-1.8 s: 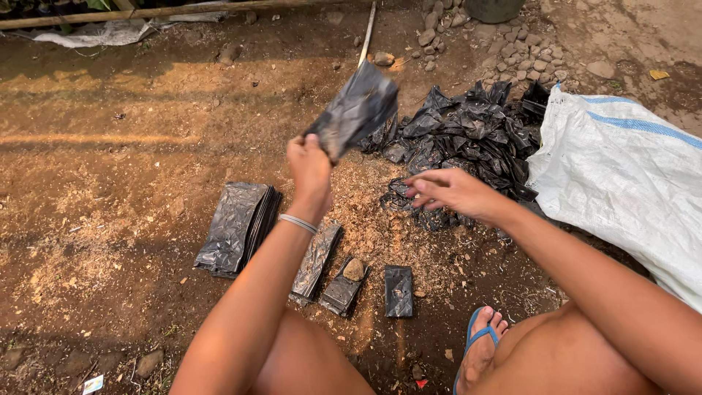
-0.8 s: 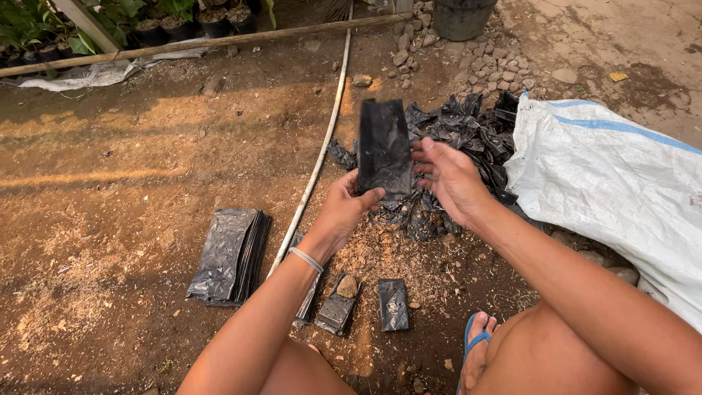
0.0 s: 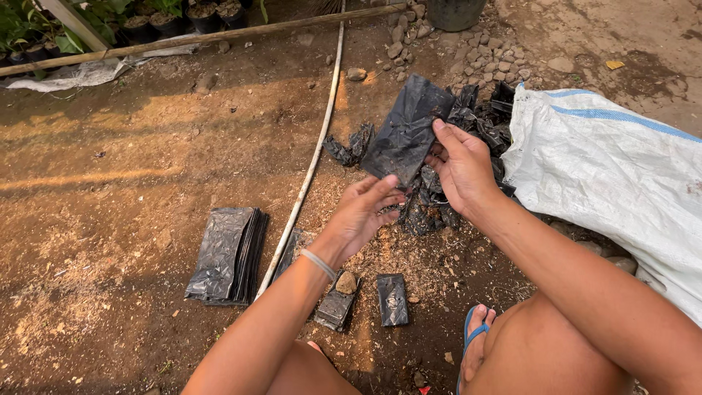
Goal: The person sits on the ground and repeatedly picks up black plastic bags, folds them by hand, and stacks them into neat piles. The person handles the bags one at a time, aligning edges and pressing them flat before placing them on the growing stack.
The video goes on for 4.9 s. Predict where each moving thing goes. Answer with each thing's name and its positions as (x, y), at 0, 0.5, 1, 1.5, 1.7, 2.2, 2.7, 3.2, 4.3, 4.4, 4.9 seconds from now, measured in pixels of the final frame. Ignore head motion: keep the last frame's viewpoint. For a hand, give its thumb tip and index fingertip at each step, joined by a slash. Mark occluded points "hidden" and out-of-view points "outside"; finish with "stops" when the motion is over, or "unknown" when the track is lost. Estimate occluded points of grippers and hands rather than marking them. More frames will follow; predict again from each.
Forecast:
small flat black plastic bag: (407, 129) (396, 134) (410, 145) (400, 153) (394, 171) (385, 209) (376, 175) (390, 175) (407, 200) (409, 200) (403, 175)
left hand: (392, 181)/(393, 180) (402, 185)/(400, 187) (409, 196)/(409, 198) (361, 167)/(360, 162) (364, 178)/(364, 172) (358, 179)/(357, 176) (372, 176)/(370, 172) (380, 190)/(386, 188) (372, 220)/(372, 226) (374, 221)/(375, 229) (385, 202)/(390, 206)
right hand: (439, 123)/(429, 127) (412, 151)/(406, 154) (453, 115)/(443, 122) (441, 127)/(445, 116) (400, 186)/(404, 139) (396, 202)/(394, 196) (393, 179)/(390, 181) (404, 166)/(395, 167) (421, 153)/(419, 153) (420, 149)/(419, 152) (411, 170)/(410, 167)

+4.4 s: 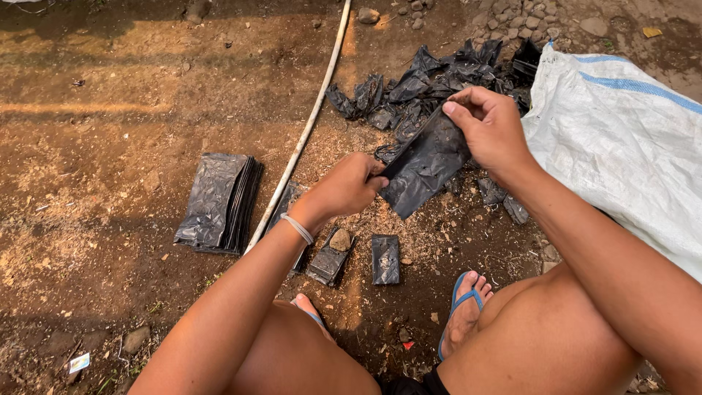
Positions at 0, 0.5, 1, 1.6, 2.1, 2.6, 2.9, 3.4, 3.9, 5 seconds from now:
small flat black plastic bag: (423, 163) (418, 136) (399, 231) (391, 252) (382, 260) stops
crumpled black plastic bag: hidden hidden hidden hidden hidden hidden (411, 140) (401, 117) (385, 97) (384, 112)
left hand: (384, 184)/(385, 191) (397, 163)/(402, 169) (383, 249)/(381, 248) (382, 270)/(374, 268) (372, 255)/(365, 251) (371, 246)/(366, 240) (398, 175)/(381, 167) (379, 120)/(377, 121) (358, 95)/(363, 114) (354, 85)/(360, 112)
right hand: (446, 107)/(444, 111) (431, 131)/(429, 128) (409, 234)/(407, 228) (399, 256)/(409, 245) (430, 211)/(439, 205) (435, 191)/(441, 186) (422, 145)/(422, 144) (426, 124)/(431, 109) (405, 110)/(419, 86) (428, 111)/(434, 108)

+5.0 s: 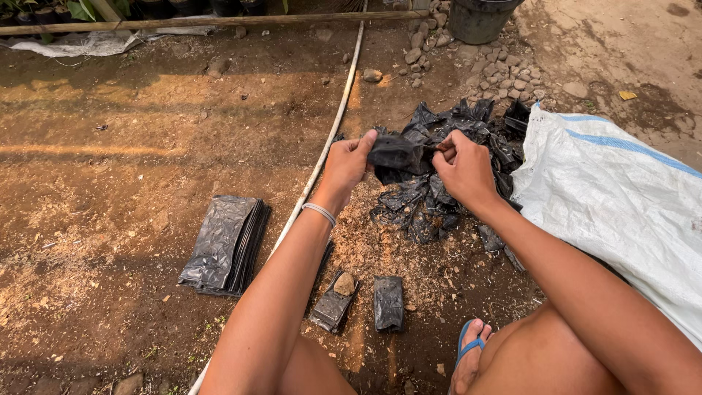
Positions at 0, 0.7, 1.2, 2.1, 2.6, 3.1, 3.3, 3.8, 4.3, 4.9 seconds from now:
crumpled black plastic bag: (399, 155) (401, 145) (420, 134) (415, 150) (420, 166) (415, 167) (435, 165) (430, 191) (394, 146) (404, 136)
left hand: (374, 131)/(378, 154) (386, 149)/(379, 145) (399, 153)/(390, 136) (408, 175)/(383, 174) (389, 161)/(382, 137) (360, 145)/(357, 149) (306, 149)/(302, 145) (405, 176)/(407, 163) (363, 142)/(365, 154) (360, 147)/(361, 153)
right hand: (438, 154)/(443, 152) (437, 154)/(435, 152) (445, 154)/(443, 152) (457, 144)/(468, 140) (453, 148)/(456, 140) (451, 148)/(453, 143) (470, 142)/(472, 136) (444, 158)/(441, 152) (436, 164)/(436, 161) (437, 158)/(439, 157)

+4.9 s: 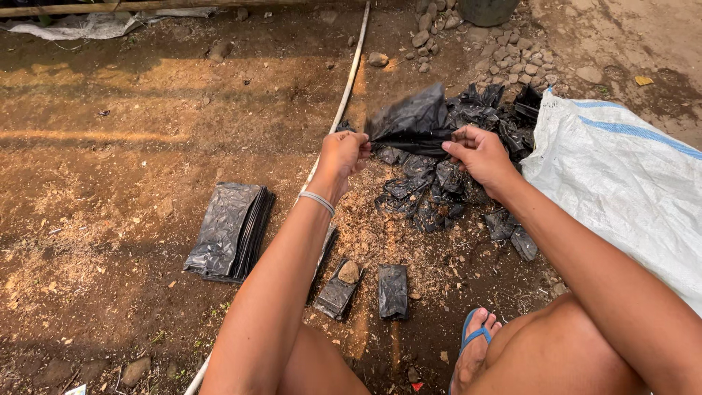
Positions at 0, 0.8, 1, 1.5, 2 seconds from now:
crumpled black plastic bag: (410, 124) (434, 127) (433, 128) (384, 111) (414, 143)
left hand: (365, 135)/(367, 141) (382, 134)/(388, 141) (382, 137)/(389, 144) (339, 117)/(345, 124) (373, 122)/(375, 132)
right hand: (444, 146)/(447, 145) (403, 169)/(399, 158) (402, 164)/(395, 170) (433, 215)/(434, 205) (449, 141)/(445, 137)

